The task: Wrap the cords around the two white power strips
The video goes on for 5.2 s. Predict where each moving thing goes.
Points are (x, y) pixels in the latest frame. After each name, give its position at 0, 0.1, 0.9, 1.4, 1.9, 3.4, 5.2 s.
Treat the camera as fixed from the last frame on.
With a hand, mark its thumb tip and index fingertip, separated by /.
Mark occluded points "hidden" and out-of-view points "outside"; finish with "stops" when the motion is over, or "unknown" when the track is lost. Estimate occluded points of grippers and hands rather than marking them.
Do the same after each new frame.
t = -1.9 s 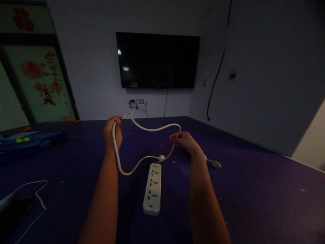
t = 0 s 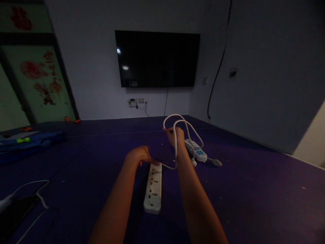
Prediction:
white power strip with white cord and red switch: (153, 187) (154, 188) (115, 132) (113, 124) (136, 129) (128, 123) (127, 119)
right hand: (163, 129)/(165, 134) (164, 128)/(165, 133) (158, 144)/(157, 146) (156, 163)/(153, 161) (154, 130)/(153, 118) (144, 136)/(143, 139) (142, 137)/(141, 141)

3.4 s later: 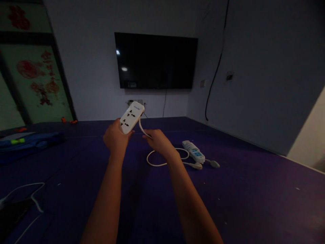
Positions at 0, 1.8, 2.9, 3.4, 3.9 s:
white power strip with white cord and red switch: (127, 124) (127, 121) (151, 148) (146, 143) (139, 138)
left hand: (133, 131)/(124, 121) (133, 130)/(123, 117) (138, 147)/(152, 138) (134, 150)/(144, 135) (130, 146)/(138, 133)
right hand: (143, 137)/(142, 140) (141, 138)/(140, 143) (155, 134)/(158, 132) (162, 136)/(165, 135) (158, 144)/(164, 142)

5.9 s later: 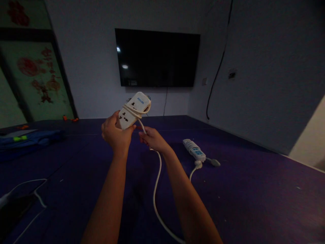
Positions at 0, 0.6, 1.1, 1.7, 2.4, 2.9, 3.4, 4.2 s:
white power strip with white cord and red switch: (129, 115) (103, 121) (124, 123) (139, 128) (153, 150) (149, 126) (117, 120) (125, 125)
left hand: (134, 126)/(120, 111) (104, 129)/(92, 119) (119, 133)/(115, 120) (129, 133)/(135, 121) (138, 148)/(154, 138) (146, 139)/(144, 119) (121, 130)/(108, 119) (119, 134)/(117, 123)
right hand: (138, 134)/(135, 131) (143, 147)/(141, 150) (140, 152)/(153, 157) (152, 133)/(157, 141) (164, 126)/(166, 132) (151, 131)/(149, 133) (142, 146)/(137, 145) (142, 130)/(142, 133)

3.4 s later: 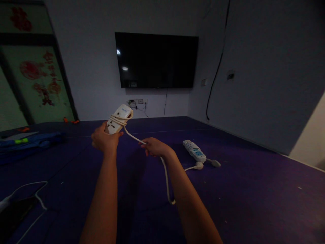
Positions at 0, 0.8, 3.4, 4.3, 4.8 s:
white power strip with white cord and red switch: (117, 122) (124, 127) (116, 120) (174, 151) (161, 131)
left hand: (121, 131)/(108, 121) (119, 136)/(117, 125) (122, 132)/(120, 121) (155, 147)/(173, 134) (154, 142)/(155, 116)
right hand: (142, 147)/(137, 146) (142, 132)/(142, 135) (139, 139)/(141, 147) (175, 127)/(174, 128) unknown

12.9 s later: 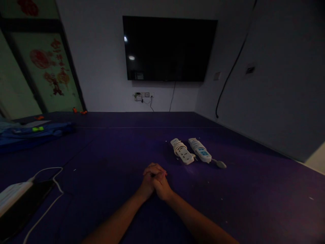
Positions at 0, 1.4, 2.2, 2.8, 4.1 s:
left hand: (163, 174)/(165, 175) (154, 165)/(155, 155) (138, 162)/(138, 153) (137, 165)/(140, 153) (145, 168)/(151, 160)
right hand: (151, 180)/(142, 177) (148, 170)/(148, 155) (166, 160)/(164, 153) (164, 169)/(155, 163) (164, 165)/(157, 160)

